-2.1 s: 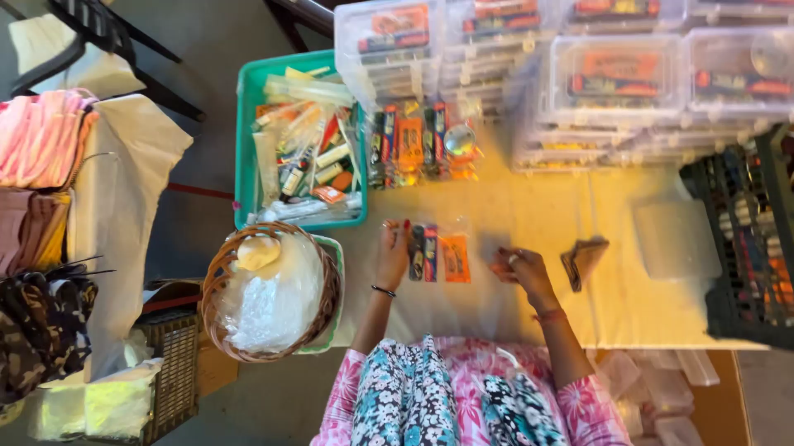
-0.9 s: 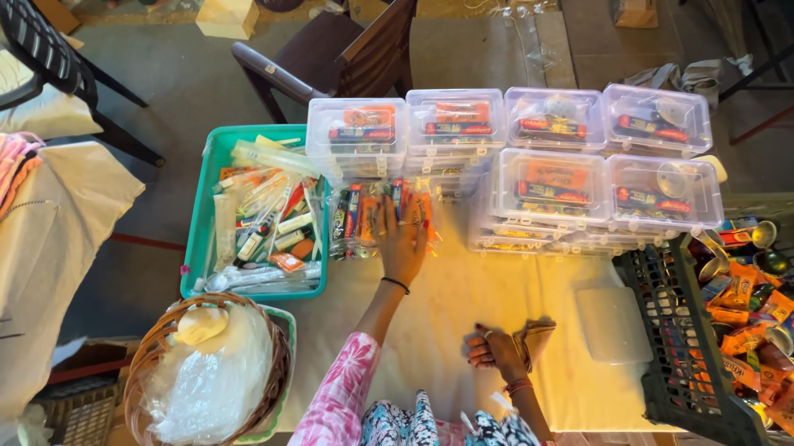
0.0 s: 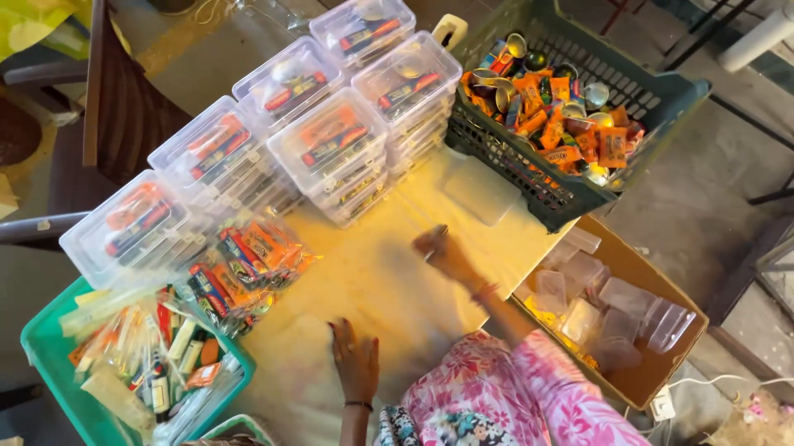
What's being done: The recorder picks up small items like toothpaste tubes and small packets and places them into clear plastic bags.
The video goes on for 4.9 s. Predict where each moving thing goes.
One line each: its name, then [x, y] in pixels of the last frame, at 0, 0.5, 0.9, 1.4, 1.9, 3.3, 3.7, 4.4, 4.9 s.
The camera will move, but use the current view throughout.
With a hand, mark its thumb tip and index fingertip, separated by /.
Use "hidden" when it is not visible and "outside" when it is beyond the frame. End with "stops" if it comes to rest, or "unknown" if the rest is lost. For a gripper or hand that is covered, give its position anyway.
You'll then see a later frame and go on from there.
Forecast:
small orange packet: hidden hidden hidden [533, 137] [365, 352] [376, 345] [371, 341] [360, 324] [354, 322]
dark green tube with green cap: hidden hidden hidden [555, 129] [354, 337] [365, 364] [362, 361] [357, 344] [358, 342]
blue and red toothpaste tube: hidden hidden hidden hidden hidden hidden hidden [373, 313] [391, 315]
left hand: [374, 338]/[340, 321] [385, 350]/[356, 331] [384, 351]/[358, 331] [392, 345]/[360, 328] [349, 348]/[369, 329] [369, 346]/[370, 333] [366, 342]/[365, 331] [364, 334]/[359, 323] [371, 330]/[360, 321]
right hand: [428, 251]/[425, 250] [536, 146]/[548, 119] [541, 143]/[557, 130] [537, 140]/[549, 129] [372, 380]/[335, 346] [505, 110]/[518, 96] [484, 121]/[489, 119] [389, 338]/[378, 331] [393, 311]/[396, 303]

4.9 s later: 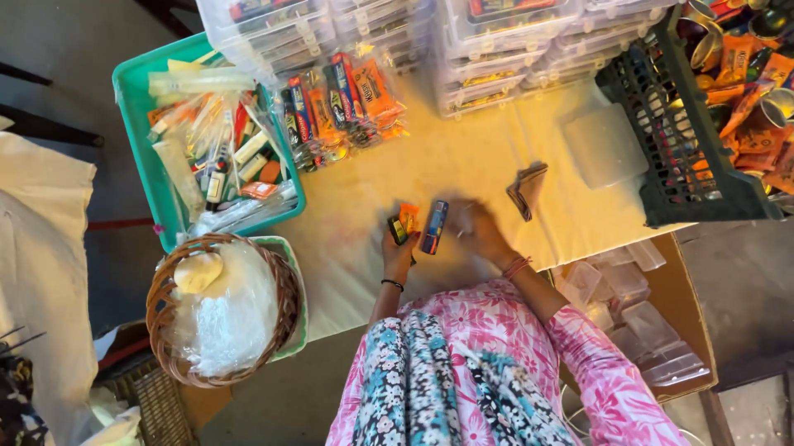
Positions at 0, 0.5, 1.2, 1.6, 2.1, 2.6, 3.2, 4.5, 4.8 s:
folded brown cloth: [526, 190] [524, 190] [426, 197] [414, 181] [420, 198] [421, 207] [442, 216] [378, 233] [385, 222]
small orange packet: [407, 217] [388, 222] [367, 253] stops
dark green tube with green cap: [399, 235] [371, 235] [426, 232] [414, 221] [431, 189] [430, 230] [394, 222] [385, 204] [393, 204]
left hand: [417, 232]/[410, 218] [380, 229]/[370, 223] [419, 234]/[425, 210] [396, 221]/[405, 200] [412, 230]/[414, 191] [423, 242]/[420, 208] [420, 234]/[403, 219] [375, 224]/[387, 202] [384, 228]/[390, 202]
right hand: [450, 226]/[458, 220] [521, 211]/[523, 195] [435, 237]/[423, 209] [419, 228]/[401, 202] [427, 210]/[431, 185] [436, 198]/[445, 188] [455, 194]/[458, 181] [404, 249]/[387, 230] [401, 236]/[386, 217]

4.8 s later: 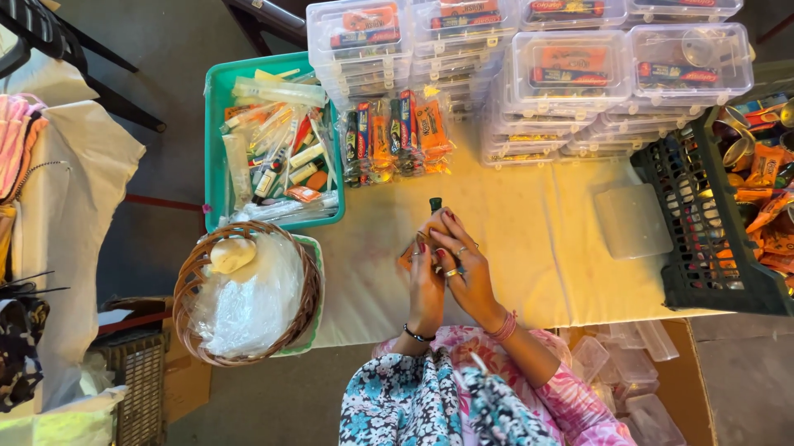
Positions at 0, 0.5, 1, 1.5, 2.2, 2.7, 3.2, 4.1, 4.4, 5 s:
folded brown cloth: [437, 228] [465, 238] [494, 235] [475, 227] [464, 238] [455, 230] [460, 228] [454, 243] [455, 248] [453, 257]
dark green tube with green cap: [435, 225] [464, 246] [481, 259] [466, 247] [465, 238] [454, 232] [450, 226] [462, 225] [450, 230] [434, 246]
left hand: [425, 245]/[432, 225] [474, 272]/[458, 240] [476, 278]/[472, 281] [464, 268]/[462, 277] [464, 270]/[474, 291] [459, 266]/[463, 280] [454, 262]/[449, 269] [452, 265]/[457, 290] [423, 248]/[429, 245] [435, 247]/[440, 223]
right hand: [440, 252]/[431, 233] [483, 233]/[482, 226] [509, 226]/[498, 219] [480, 232]/[473, 226] [486, 238]/[463, 252] [467, 242]/[457, 236] [463, 242]/[452, 231] [477, 241]/[450, 236] [460, 253]/[457, 236] [460, 248]/[444, 268]

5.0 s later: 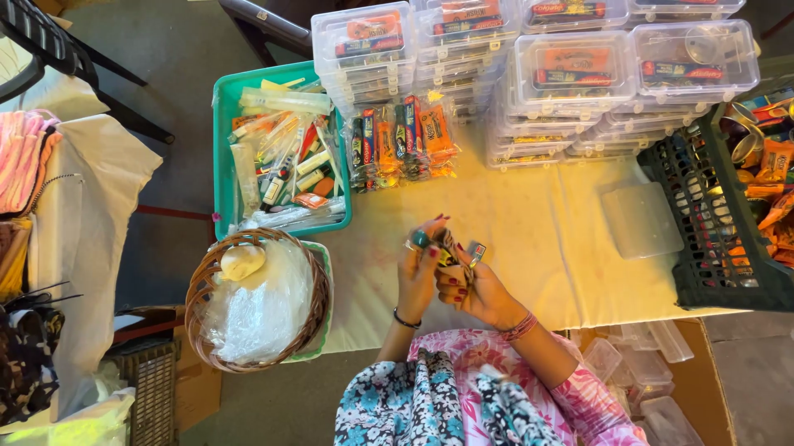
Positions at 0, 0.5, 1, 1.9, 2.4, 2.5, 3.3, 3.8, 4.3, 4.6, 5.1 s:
folded brown cloth: [453, 258] [456, 256] [470, 231] [465, 220] [470, 229] [480, 229] [471, 229] [471, 241] [454, 257] [468, 272] [464, 239]
dark green tube with green cap: [433, 247] [443, 263] [464, 268] [455, 230] [464, 231] [473, 246] [464, 231] [462, 238] [442, 244] [453, 251] [471, 264]
left hand: [434, 248]/[438, 224] [458, 262]/[450, 237] [474, 275]/[462, 280] [455, 250]/[456, 277] [463, 260]/[468, 277] [473, 270]/[474, 287] [459, 251]/[464, 270] [444, 258]/[451, 276] [439, 241]/[444, 223] [464, 258]/[448, 233] [472, 276]/[468, 253]
right hand: [460, 248]/[444, 268] [462, 258]/[453, 259] [475, 237]/[465, 234] [470, 240]/[458, 239] [481, 236]/[462, 229] [489, 230]/[471, 223] [480, 236]/[462, 233] [469, 256]/[454, 252] [470, 255]/[452, 255] [477, 249]/[461, 252] [474, 255]/[459, 251]

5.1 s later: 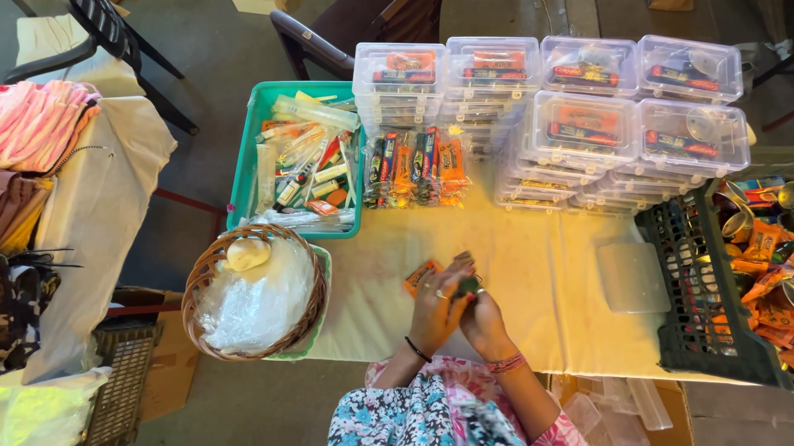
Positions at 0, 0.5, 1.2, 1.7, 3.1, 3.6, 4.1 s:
folded brown cloth: [464, 264] [487, 252] [440, 265] [448, 263] [448, 259] [448, 275] [457, 287]
dark green tube with green cap: [468, 286] [472, 298] [445, 249] [451, 252] [449, 249] [446, 249] [451, 253]
left hand: [468, 295]/[468, 272] [476, 308]/[469, 278] [407, 245]/[439, 242] [407, 254]/[442, 252] [407, 252]/[449, 233] [441, 248]/[444, 231] [446, 251]/[458, 233]
right hand: [472, 281]/[457, 275] [496, 261]/[487, 257] [450, 283]/[446, 259] [441, 290]/[430, 267] [447, 276]/[455, 235] [453, 282]/[452, 266] [472, 273]/[451, 279]

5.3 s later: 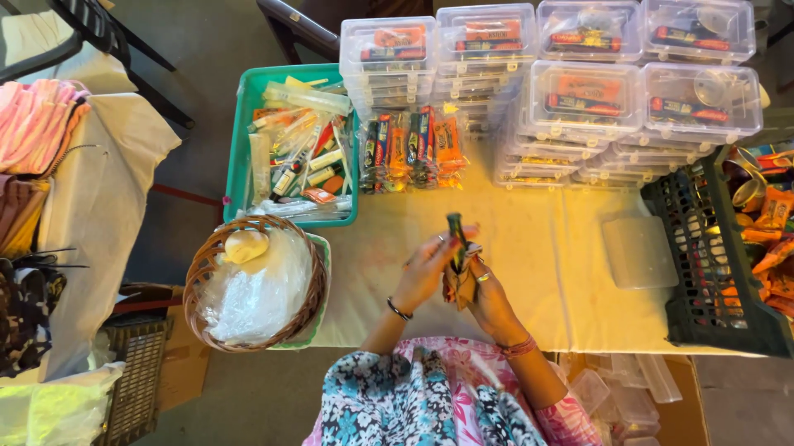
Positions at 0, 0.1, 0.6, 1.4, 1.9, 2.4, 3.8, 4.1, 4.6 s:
folded brown cloth: [460, 284] [460, 283] [455, 282] [459, 284] [471, 283] [481, 249] [490, 253] [479, 246] [472, 243]
dark green tube with green cap: [457, 243] [458, 246] [444, 234] [454, 236] [467, 251] [463, 269] [481, 249] [471, 237] [468, 237]
left hand: [450, 237]/[469, 232] [454, 242]/[472, 236] [443, 222]/[462, 215] [460, 243]/[466, 216] [478, 257]/[469, 228] [469, 282]/[452, 239] [472, 275]/[462, 285] [460, 263]/[456, 281] [457, 260]/[459, 278]
right hand: [472, 257]/[448, 267] [477, 255]/[454, 266] [473, 259]/[447, 267] [473, 254]/[463, 281] [479, 262]/[461, 256] [483, 249]/[471, 242] [506, 245]/[477, 240] [476, 255]/[457, 248] [472, 255]/[454, 254]

